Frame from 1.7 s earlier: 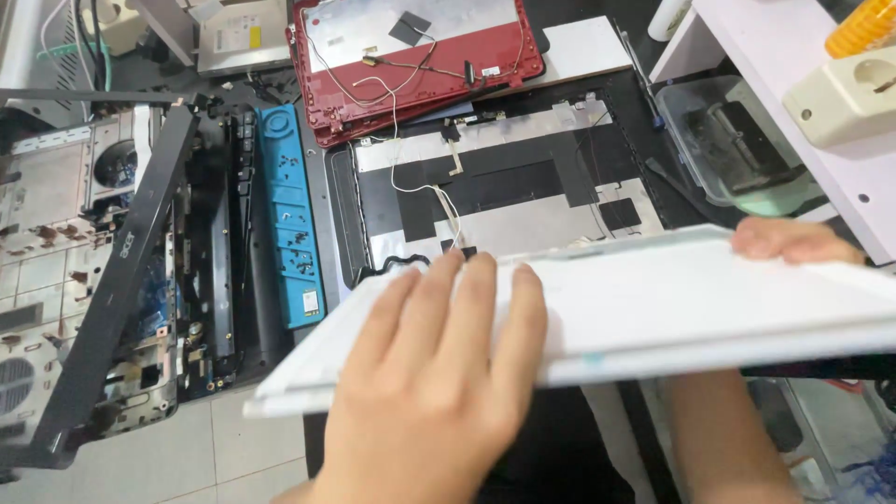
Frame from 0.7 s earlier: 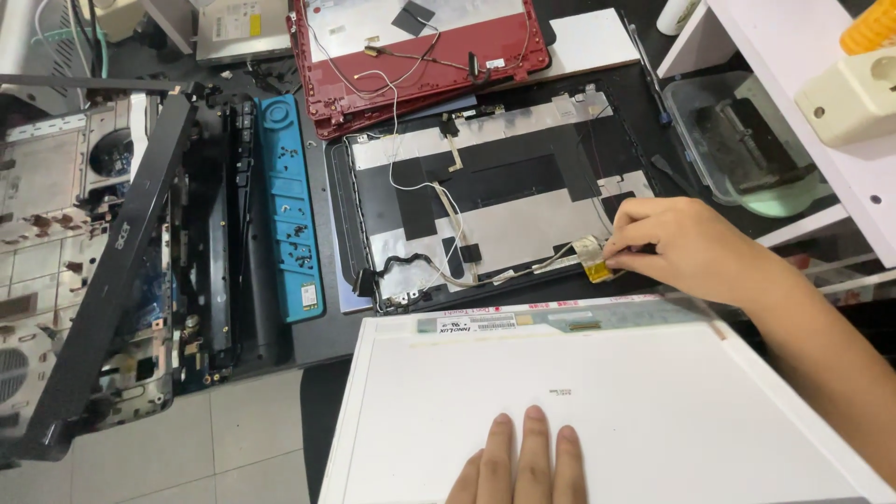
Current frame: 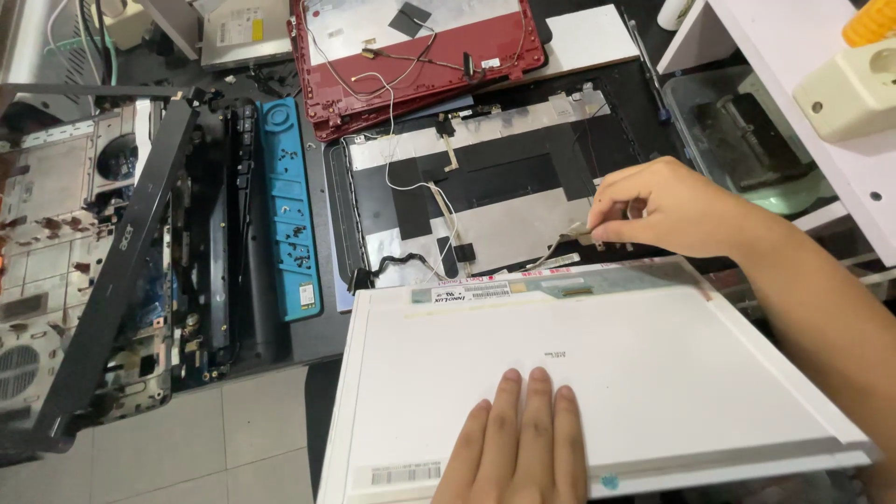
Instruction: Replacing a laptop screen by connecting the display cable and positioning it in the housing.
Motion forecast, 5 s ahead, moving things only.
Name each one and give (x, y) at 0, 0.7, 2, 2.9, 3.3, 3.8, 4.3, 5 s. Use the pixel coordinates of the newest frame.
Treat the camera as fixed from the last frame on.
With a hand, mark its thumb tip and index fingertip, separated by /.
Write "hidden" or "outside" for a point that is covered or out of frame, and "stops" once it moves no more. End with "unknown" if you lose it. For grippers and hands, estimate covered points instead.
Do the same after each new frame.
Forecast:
LCD screen panel with white back: (574, 375) (580, 361) (515, 201) (523, 216) (528, 216) (532, 218) (538, 208) (528, 209)
black laptop lid housing with foil lining: (497, 193) (497, 193) (497, 193) (497, 193) (497, 193) (497, 193) (497, 193) (514, 198)
display cable with yellow-taped connector: (585, 231) (585, 263) hidden (621, 292) (621, 292) (621, 292) (621, 292) (633, 271)
left hand: (569, 430)/(555, 397) (575, 405)/(562, 370) (386, 214)/(333, 163) (406, 252)/(358, 236) (410, 269)/(375, 261) (414, 269)/(373, 257) (496, 306)/(492, 251) (504, 297)/(495, 248)
right hand: (600, 245)/(598, 239) (602, 275)/(581, 258) (650, 134)/(673, 78) (629, 185)/(683, 146) (644, 186)/(666, 172) (678, 228)/(670, 179) (717, 211)/(739, 171) (558, 246)/(568, 218)

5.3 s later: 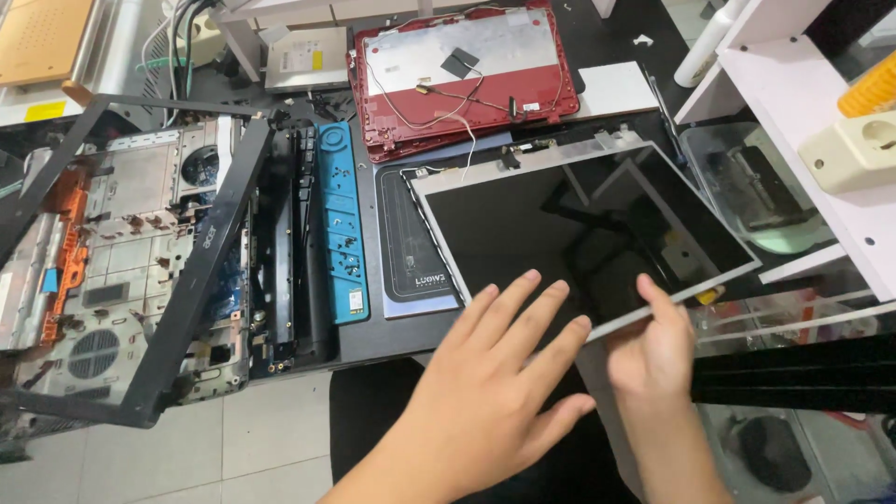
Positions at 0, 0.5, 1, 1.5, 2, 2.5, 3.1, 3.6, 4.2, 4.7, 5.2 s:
LCD screen panel with white back: (581, 245) (628, 333) (571, 351) (561, 319) (555, 255) (531, 222) (527, 228) (533, 215) (578, 170) (561, 205) (563, 224)
black laptop lid housing with foil lining: (567, 231) (590, 332) (550, 375) (553, 345) (570, 282) (545, 241) (484, 107) stops
display cable with yellow-taped connector: (708, 295) (756, 253) (578, 218) (522, 198) (477, 182) (463, 154) stops
left hand: (578, 401)/(576, 317) (414, 203)/(403, 157) (455, 255)/(450, 250) (417, 287)/(429, 274) (430, 263)/(414, 236) (436, 245)/(402, 212) (501, 268)/(469, 210) (486, 247)/(438, 183) (452, 235)/(434, 226) (445, 252)/(432, 245) (437, 253)/(433, 252)
right hand: (641, 279)/(632, 263) (715, 308)/(683, 270) (614, 288)/(563, 268) (730, 228)/(630, 232) (678, 251)/(682, 222) (618, 223)/(646, 191) (511, 181)/(523, 159) (511, 174)/(528, 151) (559, 180)/(589, 146) (578, 234)/(593, 212) (588, 277)/(593, 252)

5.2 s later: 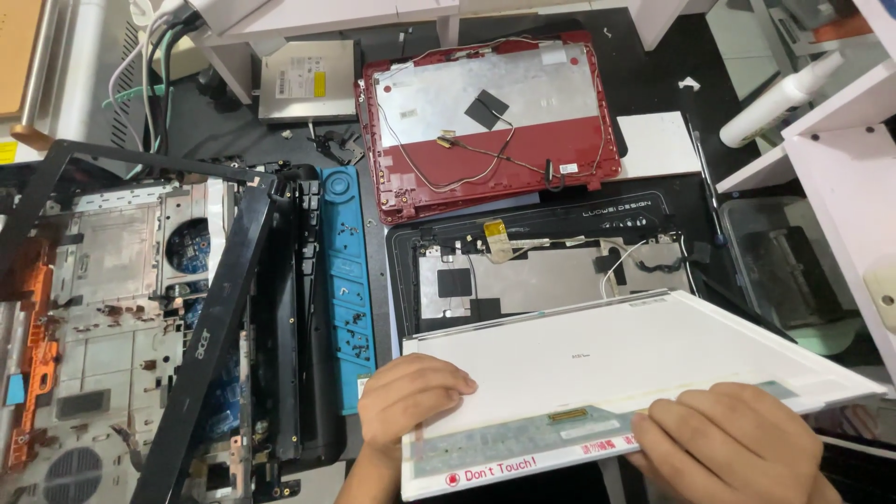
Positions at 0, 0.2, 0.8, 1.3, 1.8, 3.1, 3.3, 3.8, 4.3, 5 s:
LCD screen panel with white back: (609, 381) (609, 379) (577, 372) (599, 340) (544, 318) (559, 317) (577, 323) (626, 401) (620, 379) (649, 470)
black laptop lid housing with foil lining: (553, 283) (553, 283) (553, 283) (553, 283) (553, 283) (572, 394) (576, 372) (640, 345) (650, 355) (674, 391)
display cable with yellow-taped connector: (496, 235) (496, 235) (496, 235) (496, 235) (496, 235) (496, 235) (509, 235) (594, 324) (574, 377) (593, 408)
left hand: (460, 401)/(454, 392) (462, 401)/(453, 393) (455, 400)/(434, 392) (459, 367)/(427, 366) (434, 323)/(426, 316) (430, 318)/(421, 311) (422, 340)/(411, 325) (452, 407)/(423, 400) (456, 405)/(447, 375) outside/(455, 385)
right hand: (631, 442)/(641, 420) (629, 434)/(642, 412) (538, 277)/(519, 243) (535, 245)/(528, 213) (674, 214)/(676, 161) (630, 243)/(627, 228) (659, 249)/(660, 217) (771, 276)/(823, 233) (817, 385)/(846, 341) (608, 476)/(641, 470)

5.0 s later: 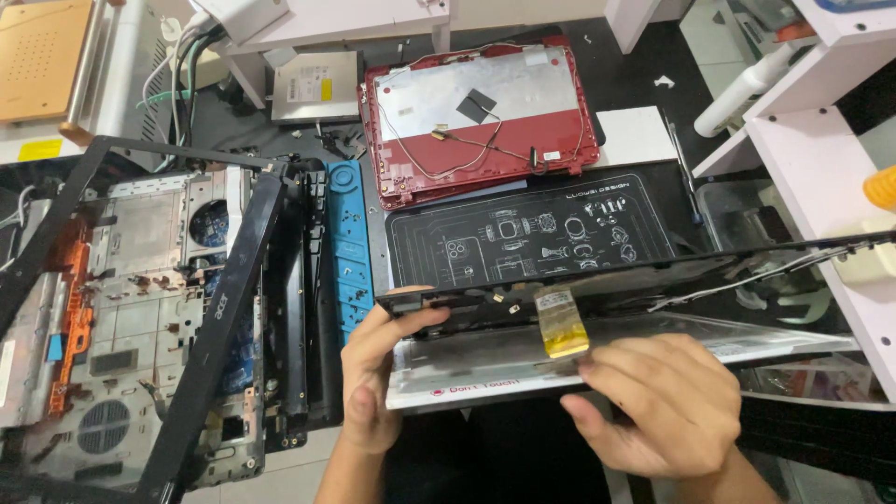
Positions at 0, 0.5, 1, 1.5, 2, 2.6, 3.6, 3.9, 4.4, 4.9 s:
LCD screen panel with white back: (602, 358) (608, 374) (608, 380) (670, 329) (667, 340) (630, 370) (600, 368) (609, 395) (604, 367) (593, 330)
black laptop lid housing with foil lining: (623, 294) (628, 298) (629, 325) (643, 290) (639, 298) (611, 281) (599, 242) (598, 233) (535, 251) (540, 300)
display cable with yellow-taped connector: (563, 330) (589, 341) (579, 376) (577, 385) (608, 405) (570, 341) (540, 275) (521, 234) (478, 223) (469, 235)
left hand: (353, 391)/(440, 313) (416, 366)/(423, 357) (445, 358)/(451, 299) (531, 379)/(542, 332) (557, 388)/(540, 339) (532, 336)/(511, 337) (494, 252)/(494, 250) (474, 224)/(490, 225) (454, 249)/(476, 220) (462, 216)/(458, 181)
right hand: (570, 374)/(596, 359) (564, 406)/(601, 398) (571, 397)/(583, 378) (572, 386)/(576, 382) (583, 422)/(607, 414) (589, 449)/(607, 446) (591, 392)/(605, 374) (622, 418)/(638, 391) (635, 440)/(637, 407) (618, 376)/(623, 356)

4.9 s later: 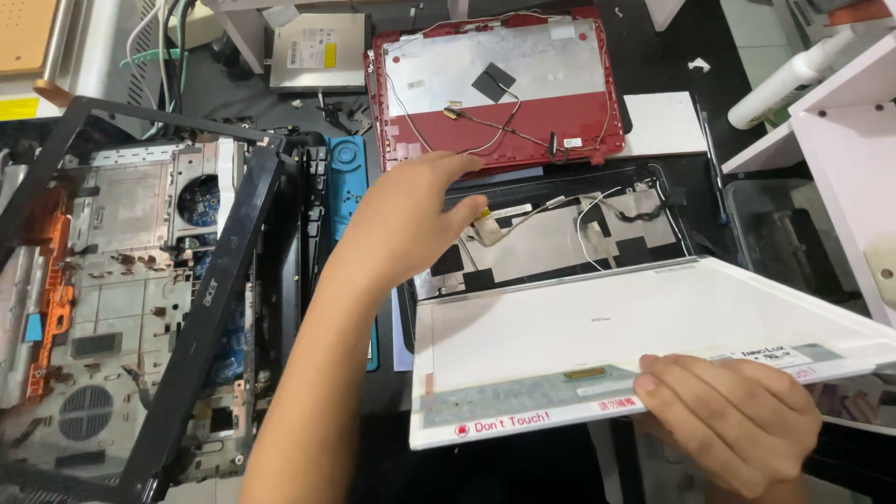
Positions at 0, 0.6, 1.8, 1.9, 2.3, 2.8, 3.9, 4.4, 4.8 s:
LCD screen panel with white back: (616, 343) (578, 267) (551, 225) (543, 185) (498, 134) (451, 132) (467, 137) (463, 146) (463, 144)
left hand: (481, 209)/(478, 168) (446, 347)/(443, 317) (425, 256)/(413, 233) (417, 238)/(410, 225) (388, 214)/(378, 203) (367, 199)/(356, 191) (395, 186)/(389, 179) stops
right hand: (640, 395)/(647, 374) (571, 251)/(596, 222) (633, 192)/(621, 189) (605, 176)/(615, 172) (488, 244)/(499, 223) (482, 224)/(487, 216) (496, 215)/(486, 194) (483, 222)/(483, 213) (497, 217)/(506, 213)

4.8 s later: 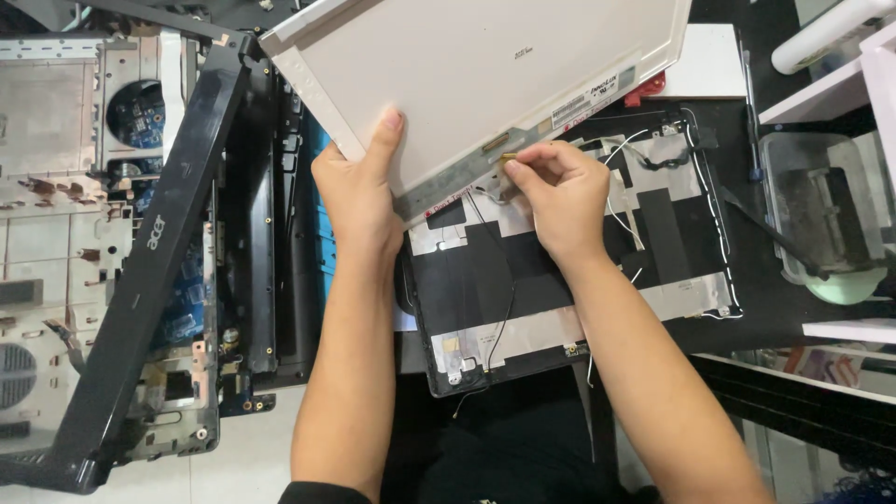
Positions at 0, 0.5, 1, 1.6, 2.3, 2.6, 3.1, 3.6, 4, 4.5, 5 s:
LCD screen panel with white back: (483, 67) (496, 69) (509, 74) (512, 72) (514, 73) (509, 71) (510, 71) (503, 70) (507, 69) stops
left hand: (394, 116)/(388, 106) (400, 117)/(395, 108) (410, 127)/(410, 116) stops

